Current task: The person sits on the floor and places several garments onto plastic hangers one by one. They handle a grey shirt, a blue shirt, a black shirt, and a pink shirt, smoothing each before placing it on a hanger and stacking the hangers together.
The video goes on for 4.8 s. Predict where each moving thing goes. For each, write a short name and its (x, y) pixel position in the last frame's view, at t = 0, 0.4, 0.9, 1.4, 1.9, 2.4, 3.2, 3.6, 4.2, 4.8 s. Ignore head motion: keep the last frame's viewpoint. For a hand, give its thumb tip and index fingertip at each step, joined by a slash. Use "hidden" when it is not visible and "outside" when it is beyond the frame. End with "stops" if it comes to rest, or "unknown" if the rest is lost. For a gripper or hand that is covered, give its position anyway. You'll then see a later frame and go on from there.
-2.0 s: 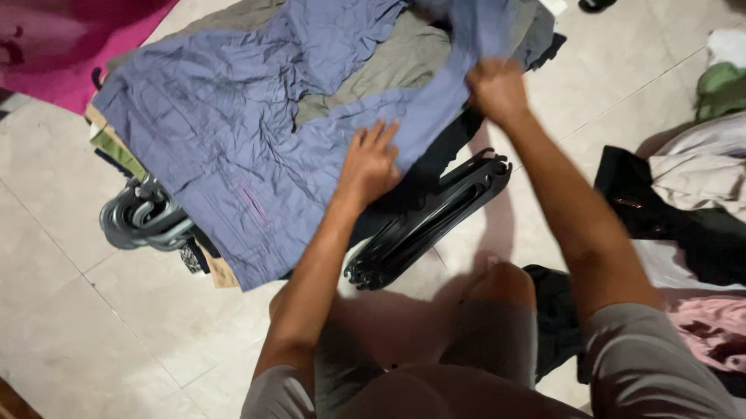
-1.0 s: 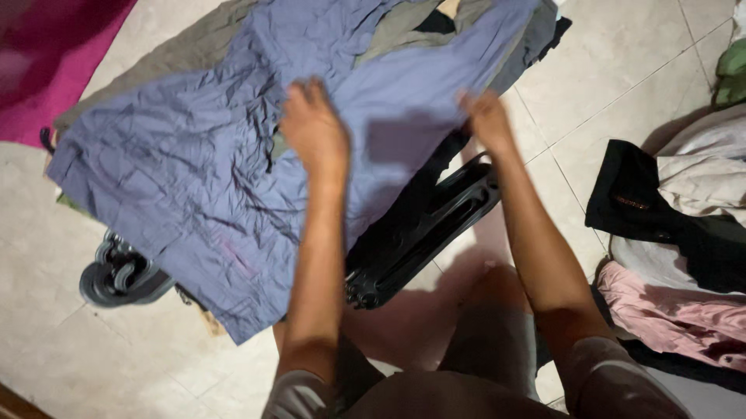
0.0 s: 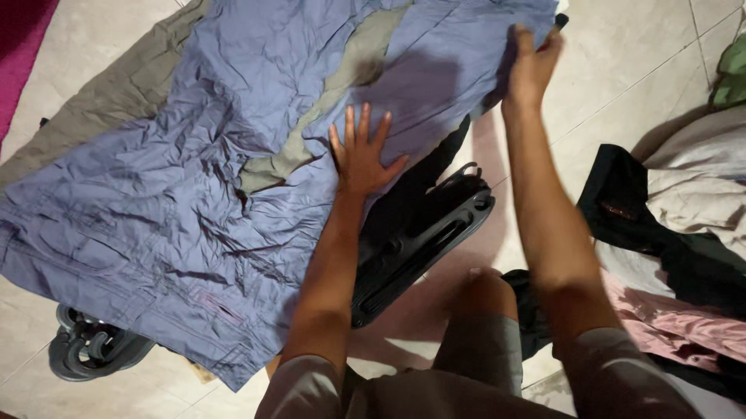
blue-purple trousers: (239, 198) (236, 201) (207, 225) (204, 254) outside stops
black trousers: (530, 314) (530, 314) (530, 314) (530, 314) (530, 314) (515, 326) (558, 367) outside outside (502, 348)
left hand: (404, 158)/(387, 116) (398, 155)/(381, 113) (389, 172)/(382, 128) (308, 188)/(267, 147) (390, 302)/(372, 276) (523, 412)/(534, 390) outside outside outside outside
right hand: (520, 27)/(533, 17) (389, 91)/(397, 39) (384, 97)/(390, 59) (360, 181)/(359, 146) (458, 314)/(465, 299) (522, 355)/(546, 358) outside outside outside (537, 411)/(535, 398)

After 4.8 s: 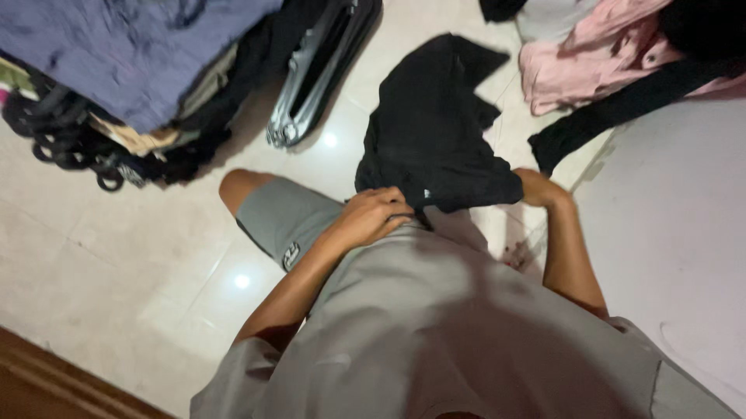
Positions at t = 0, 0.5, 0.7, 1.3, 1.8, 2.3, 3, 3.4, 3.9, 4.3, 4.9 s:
black trousers: (437, 134) (428, 135) (426, 126) (423, 119) (422, 119) (420, 125) (423, 124) (424, 123) (421, 124) (422, 126) (424, 130)
left hand: (409, 216)/(411, 206) (404, 183)/(397, 179) (409, 180)/(400, 174) (405, 153)/(403, 153) (406, 158)/(403, 158) (420, 183)/(416, 184) (429, 191)/(427, 187) (421, 179)/(421, 174) (431, 183)/(429, 179) (428, 178)/(426, 177) (415, 184)/(420, 182)
right hand: (504, 184)/(499, 177) (423, 142)/(420, 137) (409, 140)/(408, 135) (394, 141)/(410, 142) (391, 129)/(401, 133) (391, 111)/(403, 116) (454, 175)/(450, 169) (448, 201)/(450, 184) (441, 180)/(445, 177) stops

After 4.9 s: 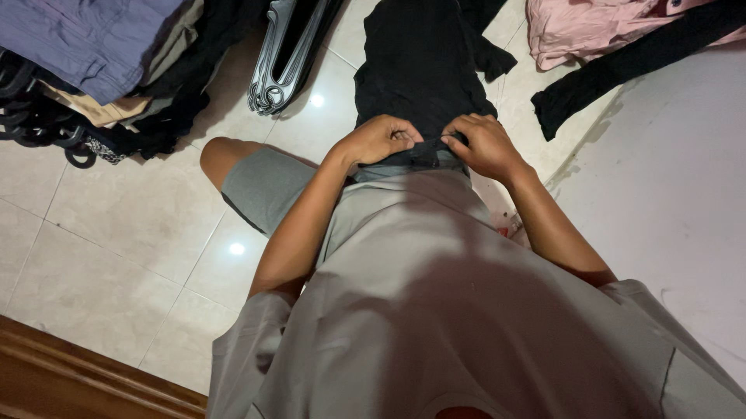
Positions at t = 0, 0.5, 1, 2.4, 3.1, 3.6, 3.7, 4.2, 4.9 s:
black trousers: (422, 81) (420, 77) (419, 85) (296, 15) (266, 103) (279, 126) (276, 130) (307, 128) (307, 110)
left hand: (414, 145)/(419, 143) (413, 155)/(417, 149) (406, 168)/(406, 164) (137, 2)/(116, 2) (129, 108)/(120, 100) (194, 119)/(186, 119) (200, 122)/(183, 126) (242, 171)/(240, 165) (274, 148)/(270, 141)
right hand: (443, 143)/(447, 141) (428, 157)/(430, 150) (468, 163)/(479, 121) outside outside (360, 52)/(362, 46) (365, 54)/(363, 48) (383, 107)/(375, 102) (265, 43)/(259, 35)

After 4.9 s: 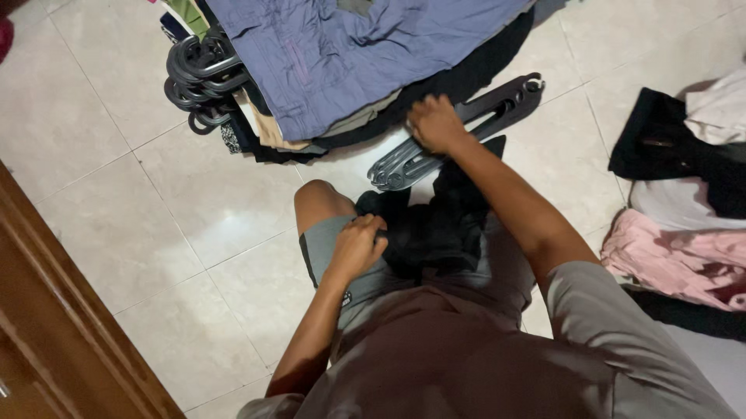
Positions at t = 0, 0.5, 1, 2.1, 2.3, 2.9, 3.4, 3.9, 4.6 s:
black trousers: (431, 230) (428, 211) (428, 211) (439, 238) (439, 245) (414, 288) (402, 299) (373, 275) (360, 290)
black plastic hanger: hidden (459, 116) (462, 113) (494, 160) (524, 171) (524, 271) (462, 271) (419, 247) (401, 255)
left hand: (382, 237)/(382, 229) (406, 177)/(404, 170) (406, 163)/(405, 155) (391, 200)/(388, 192) (387, 196)/(387, 190) (440, 234)/(419, 229) (409, 239)/(393, 233) (352, 221)/(335, 218) (295, 230)/(285, 222)
right hand: (416, 130)/(414, 119) (415, 111)/(425, 92) (423, 112)/(436, 89) (512, 175)/(518, 152) (537, 192)/(543, 180) (539, 296)/(495, 264) (490, 303)/(470, 263) (464, 287)/(443, 259) (453, 298)/(431, 281)

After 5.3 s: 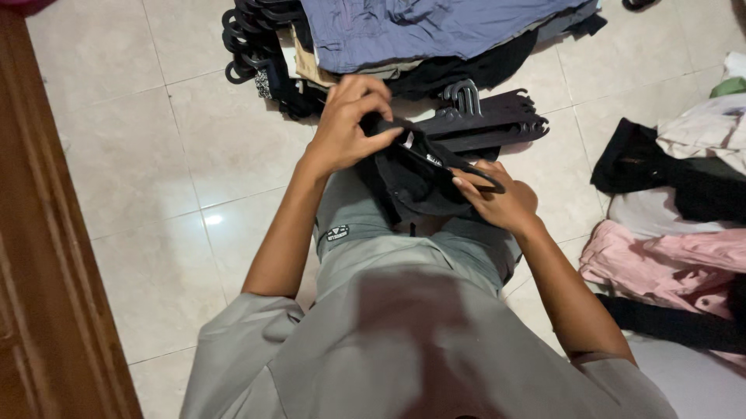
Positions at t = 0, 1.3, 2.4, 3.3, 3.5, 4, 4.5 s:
black trousers: (420, 180) (435, 190) (395, 184) (418, 180) (414, 181) (397, 170) (424, 172)
black plastic hanger: (437, 157) (445, 178) (384, 182) (362, 171) (359, 167) (328, 167) (404, 131)
left hand: (390, 129)/(379, 112) (396, 164)/(397, 152) (328, 181)/(329, 166) (384, 156)/(374, 166) (384, 156)/(370, 166) (346, 155)/(334, 165) (390, 108)/(385, 101)
right hand: (456, 182)/(451, 170) (476, 200)/(473, 187) (463, 196)/(467, 184) (488, 180)/(481, 171) (488, 196)/(479, 189) (502, 222)/(509, 206) (471, 208)/(469, 201)

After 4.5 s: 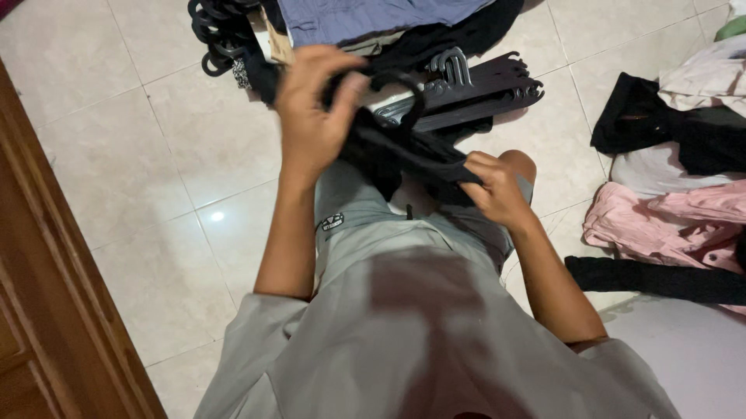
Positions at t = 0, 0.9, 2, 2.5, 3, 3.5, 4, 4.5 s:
black trousers: (402, 151) (403, 136) (469, 148) outside outside outside outside outside
black plastic hanger: (373, 111) (370, 179) (399, 66) outside outside (252, 17) (241, 24) (241, 24)
left hand: (354, 87)/(349, 80) (393, 172)/(379, 147) (409, 91)/(403, 71) outside outside outside outside outside
right hand: (457, 183)/(454, 175) (481, 126)/(478, 123) (453, 176)/(440, 177) (545, 80)/(540, 85) outside outside outside outside

